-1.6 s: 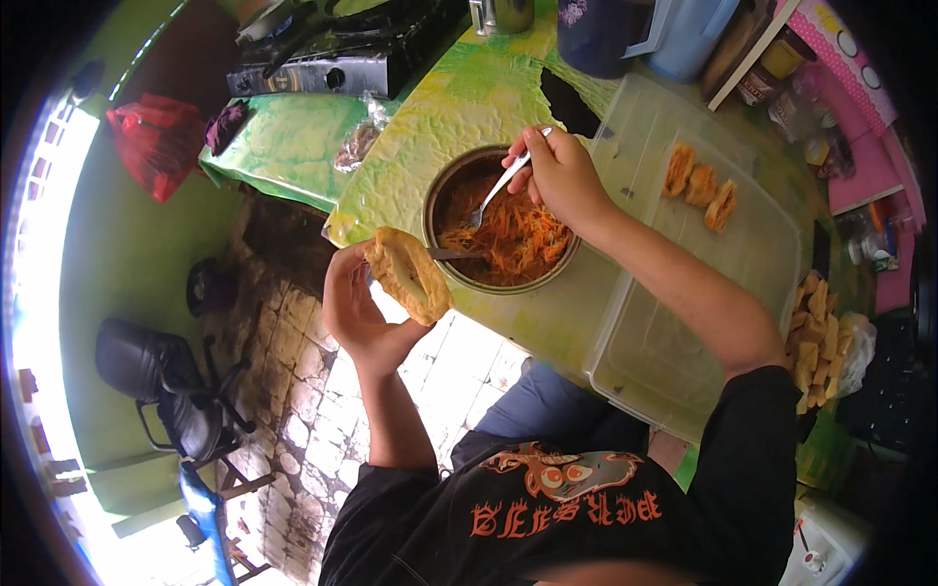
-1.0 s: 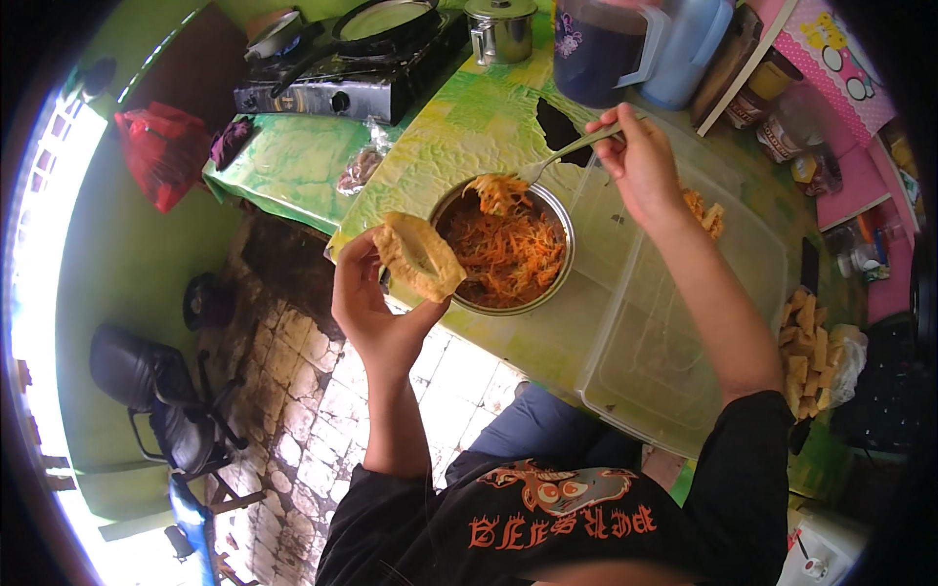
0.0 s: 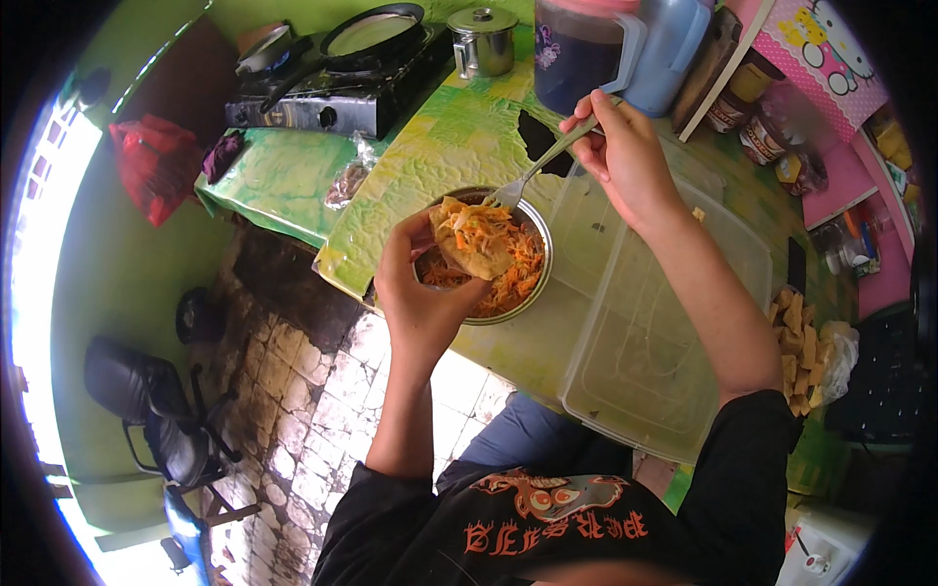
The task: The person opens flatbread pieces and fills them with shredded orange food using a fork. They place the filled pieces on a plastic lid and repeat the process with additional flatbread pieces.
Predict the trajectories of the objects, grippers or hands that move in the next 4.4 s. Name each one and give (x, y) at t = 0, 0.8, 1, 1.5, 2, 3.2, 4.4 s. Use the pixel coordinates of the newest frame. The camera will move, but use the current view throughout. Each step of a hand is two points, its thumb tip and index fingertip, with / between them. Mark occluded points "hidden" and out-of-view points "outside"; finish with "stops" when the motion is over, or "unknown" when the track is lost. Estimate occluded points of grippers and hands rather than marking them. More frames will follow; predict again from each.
metal fork: (551, 154) (544, 156) (572, 129) (555, 155) (556, 168) (563, 187) (571, 184)
left hand: (479, 273)/(437, 217) (490, 264)/(448, 213) (488, 264)/(446, 213) (494, 266)/(447, 214) stops
right hand: (598, 89)/(576, 111) (560, 93)/(541, 117) (627, 52)/(587, 83) (611, 81)/(578, 114) (599, 106)/(567, 140) (598, 140)/(571, 164) (615, 125)/(578, 153)

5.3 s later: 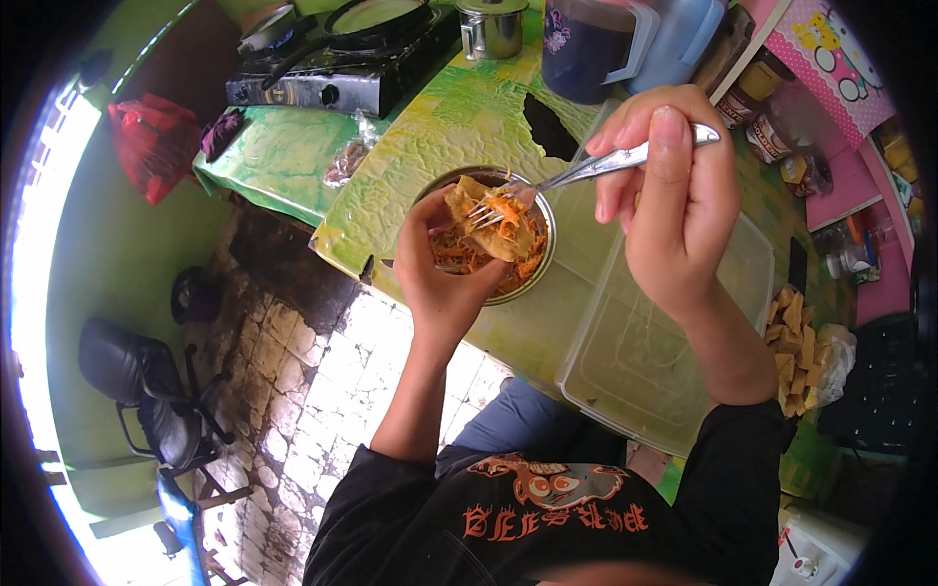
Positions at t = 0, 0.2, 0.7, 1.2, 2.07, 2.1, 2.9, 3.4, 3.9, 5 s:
metal fork: (586, 170) (593, 163) (603, 167) (602, 177) (607, 171) (605, 166) (582, 170) (591, 182) (602, 175) (632, 167)
right hand: (667, 121)/(623, 131) (667, 109)/(634, 123) (685, 117)/(648, 128) (687, 141)/(634, 147) (683, 118)/(646, 130) (679, 119)/(642, 132) (713, 162)/(668, 159) (692, 158)/(656, 167) (715, 137)/(679, 145) (744, 133)/(702, 137)

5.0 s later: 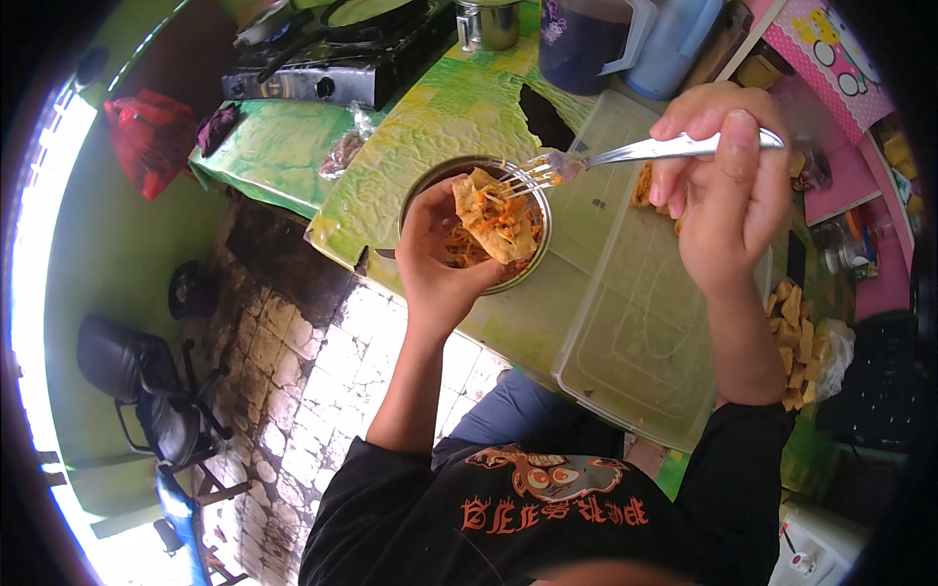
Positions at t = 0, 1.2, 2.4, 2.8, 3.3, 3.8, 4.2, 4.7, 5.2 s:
golden fried flatbread pocket: (494, 215) (418, 219) (438, 244) (433, 240) (434, 220) (425, 209) (423, 211) (438, 209) (469, 219)
metal fork: (627, 152) (567, 171) (539, 200) (544, 193) (576, 154) (558, 174) (551, 176) (581, 150) (572, 138)
left hand: (511, 253)/(462, 183) (433, 245)/(380, 190) (448, 267)/(407, 210) (445, 265)/(400, 207) (445, 252)/(401, 193) (442, 238)/(411, 183) (406, 227)/(427, 185) (450, 241)/(406, 179) (481, 253)/(439, 183)
right hand: (741, 118)/(697, 123) (580, 136)/(577, 147) (545, 171)/(537, 184) (574, 153)/(559, 170) (635, 110)/(611, 125) (594, 129)/(576, 150) (589, 130)/(571, 148) (640, 106)/(622, 118) (657, 80)/(624, 96)

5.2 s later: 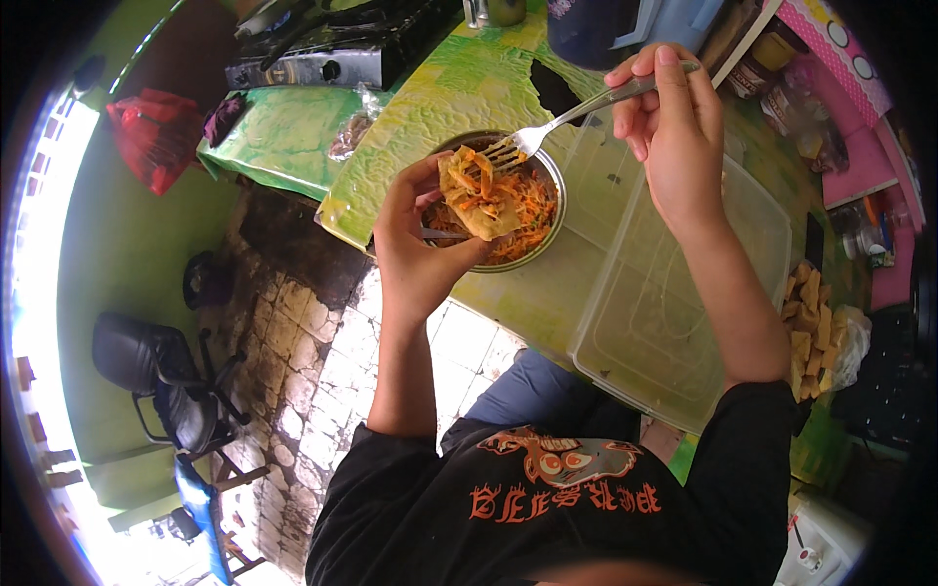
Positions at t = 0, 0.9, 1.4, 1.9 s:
metal fork: (583, 108) (595, 99) (587, 111) (602, 142)
right hand: (669, 49)/(636, 65) (661, 33)/(618, 53) (672, 42)/(635, 60) (683, 95)/(641, 109)

